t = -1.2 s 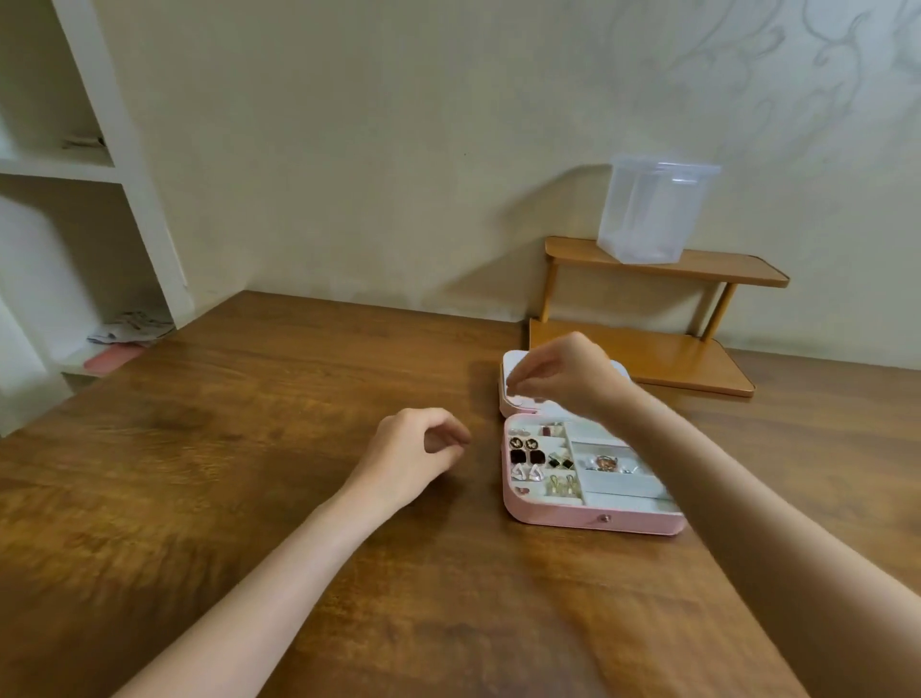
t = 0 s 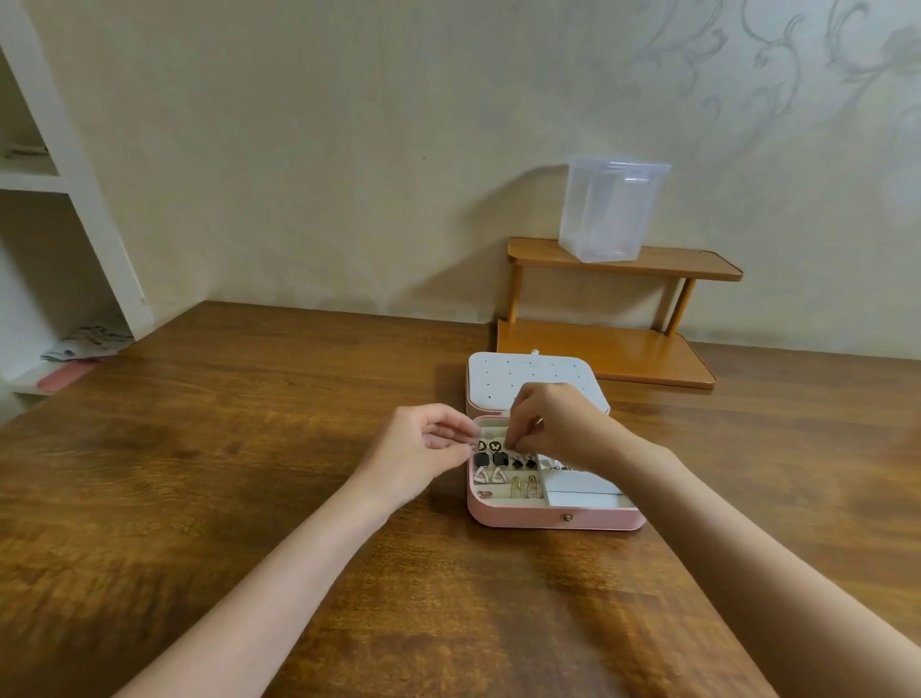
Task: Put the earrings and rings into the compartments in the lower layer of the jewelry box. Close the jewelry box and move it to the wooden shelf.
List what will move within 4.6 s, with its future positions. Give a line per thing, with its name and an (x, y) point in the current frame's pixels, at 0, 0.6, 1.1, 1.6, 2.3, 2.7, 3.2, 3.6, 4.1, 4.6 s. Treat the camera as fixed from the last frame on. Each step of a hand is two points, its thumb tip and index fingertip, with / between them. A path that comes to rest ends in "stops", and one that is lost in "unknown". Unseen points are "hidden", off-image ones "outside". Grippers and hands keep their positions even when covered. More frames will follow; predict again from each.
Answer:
small gold earring: (508, 449) (499, 469) (496, 488) stops
left hand: (475, 443)/(486, 429) (501, 462)/(504, 441) (480, 469)/(498, 466) (482, 475)/(497, 475) (485, 474)/(498, 472) (484, 471)/(497, 473) (481, 469)/(499, 465) (462, 400)/(477, 387) (478, 389)/(454, 353) (502, 397)/(503, 375)
right hand: (510, 441)/(498, 439) (500, 465)/(497, 454) (506, 474)/(493, 471) (504, 479)/(504, 486) (504, 452)/(508, 448) (494, 478)/(488, 470) (503, 464)/(496, 461) (597, 385)/(582, 390) (608, 418)/(615, 375) (615, 404)/(621, 373)

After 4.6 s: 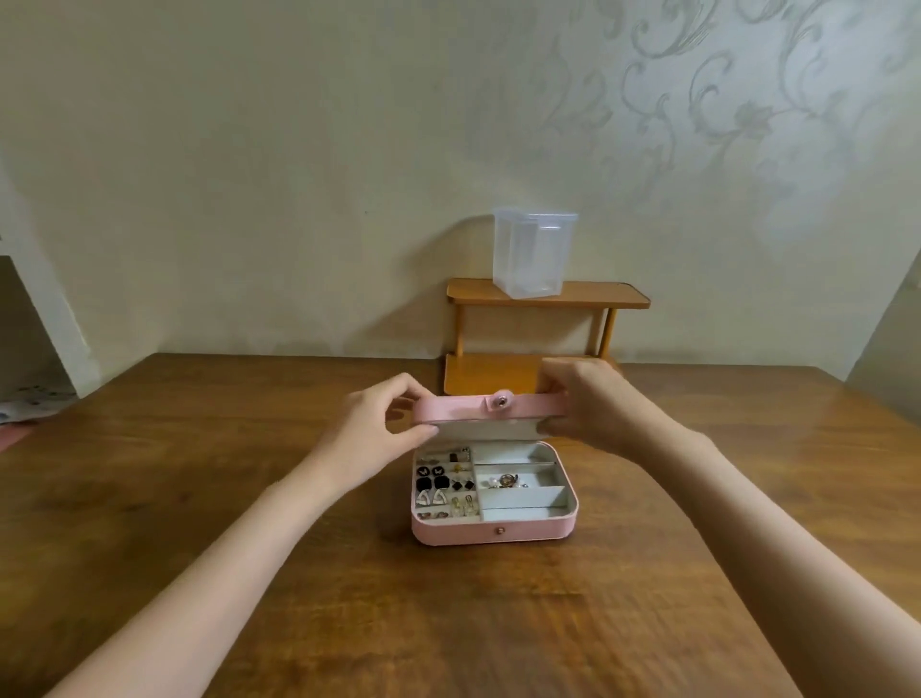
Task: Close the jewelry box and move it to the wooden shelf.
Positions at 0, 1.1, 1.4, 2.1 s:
pink jewelry box: (492, 482) (489, 496) (488, 495) (512, 366)
left hand: (436, 426)/(436, 405) (456, 507)/(449, 485) (456, 513)/(446, 482) (494, 383)/(470, 339)
right hand: (537, 424)/(538, 397) (489, 545)/(481, 458) (489, 539)/(482, 456) (534, 392)/(556, 341)

